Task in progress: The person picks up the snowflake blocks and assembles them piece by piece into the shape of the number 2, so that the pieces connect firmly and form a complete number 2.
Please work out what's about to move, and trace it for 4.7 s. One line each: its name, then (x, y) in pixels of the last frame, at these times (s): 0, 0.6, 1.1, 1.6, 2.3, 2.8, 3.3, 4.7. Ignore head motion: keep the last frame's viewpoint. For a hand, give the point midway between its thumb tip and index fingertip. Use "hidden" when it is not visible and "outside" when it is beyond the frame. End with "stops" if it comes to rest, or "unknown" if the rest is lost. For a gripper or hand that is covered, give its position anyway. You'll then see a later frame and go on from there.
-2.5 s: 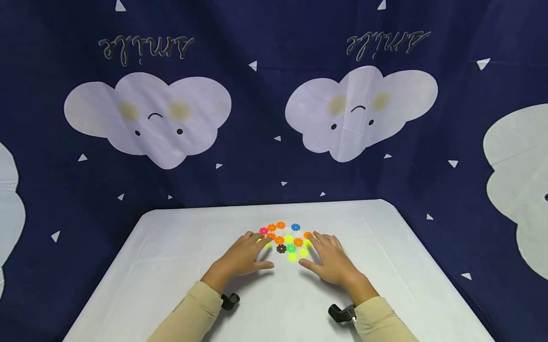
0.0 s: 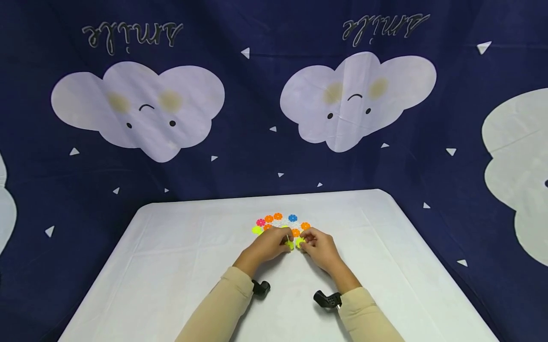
yellow snowflake block: (290, 245) (288, 238) (288, 236) (289, 238) (289, 236) (286, 235) (286, 230) (274, 225)
yellow snowflake block: (300, 242) (299, 237) (298, 237) (296, 239) (295, 238) (294, 237) (294, 234) (283, 227)
left hand: (292, 247) (288, 239) (288, 237) (289, 238) (289, 236) (291, 236) (292, 234) (281, 227)
right hand: (301, 242) (301, 239) (301, 238) (299, 240) (298, 239) (297, 238) (296, 237) (289, 238)

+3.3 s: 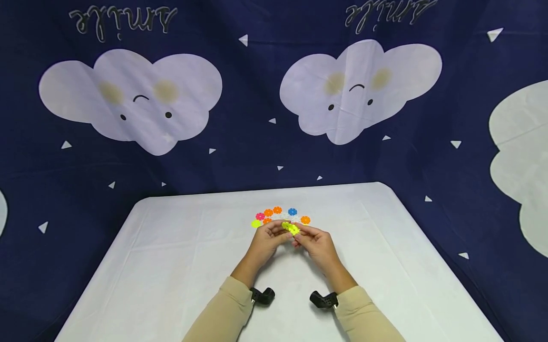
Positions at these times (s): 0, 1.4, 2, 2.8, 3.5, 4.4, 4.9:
yellow snowflake block: (286, 225) (273, 220) stops
yellow snowflake block: (294, 229) (283, 222) stops
left hand: (292, 229) (280, 222) stops

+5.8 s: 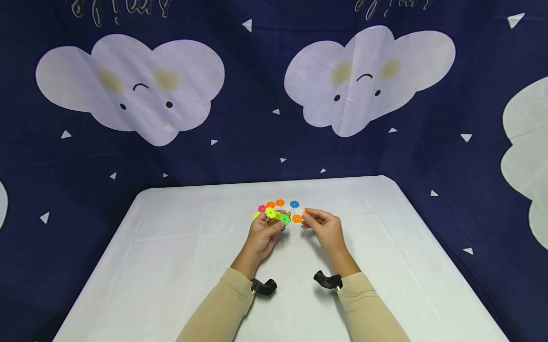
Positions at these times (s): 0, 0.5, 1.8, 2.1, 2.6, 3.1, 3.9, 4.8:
yellow snowflake block: hidden (307, 221) (294, 222) (290, 221) stops
right hand: (305, 214) (309, 222) (295, 223) stops

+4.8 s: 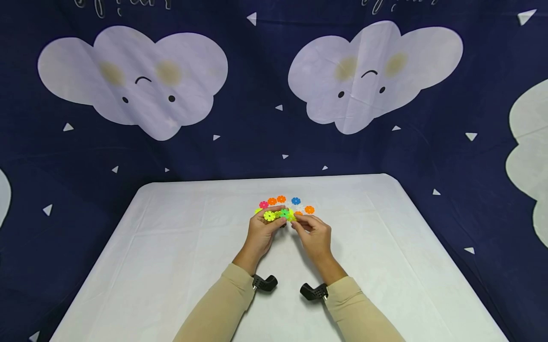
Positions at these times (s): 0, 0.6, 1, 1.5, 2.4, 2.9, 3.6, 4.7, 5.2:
orange snowflake block: (309, 209) (309, 209) (309, 209) (309, 213) (300, 219) (297, 220) stops
right hand: (294, 220) (299, 218) (311, 211) (308, 213) (301, 221) stops

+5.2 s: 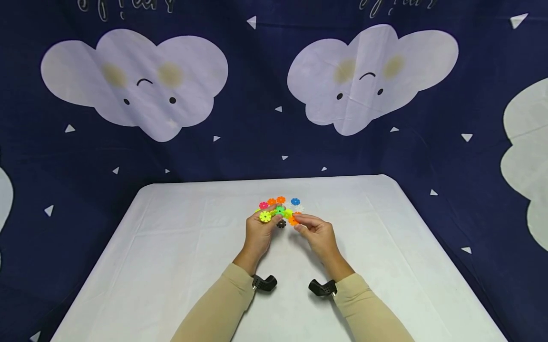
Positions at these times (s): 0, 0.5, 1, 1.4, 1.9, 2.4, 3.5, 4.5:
yellow snowflake block: (265, 217) (265, 216) (265, 213) (263, 208) (260, 216) (257, 216) (259, 227) (259, 225)
yellow snowflake block: (273, 213) (272, 214) (273, 212) (272, 208) (268, 213) (264, 212) (264, 221) (262, 219)
green snowflake block: (280, 211) (280, 213) (281, 211) (280, 210) (275, 212) (271, 210) (269, 215) (266, 214)
yellow snowflake block: (288, 215) (287, 217) (288, 215) (286, 215) (283, 216) (279, 213) (277, 215) (274, 212)
orange snowflake block: (294, 221) (294, 222) (292, 221) (292, 222) (290, 220) (286, 216) stops
left hand: (280, 209) (281, 212) (281, 212) (286, 215) (291, 217) (285, 214) (284, 215) (280, 212)

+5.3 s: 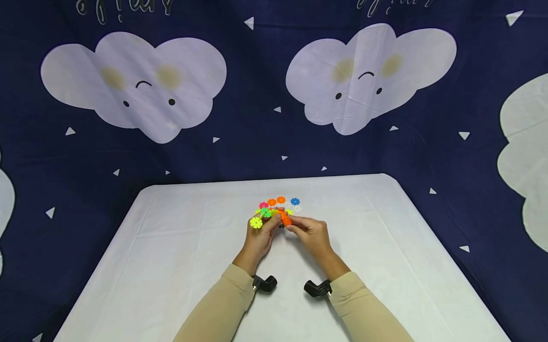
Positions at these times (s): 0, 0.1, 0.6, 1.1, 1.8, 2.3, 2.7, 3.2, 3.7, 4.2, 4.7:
right hand: (289, 224) (289, 224) (289, 224) (291, 223) (297, 215) (292, 214) (286, 214) (287, 218) (294, 220) (295, 225) (293, 225)

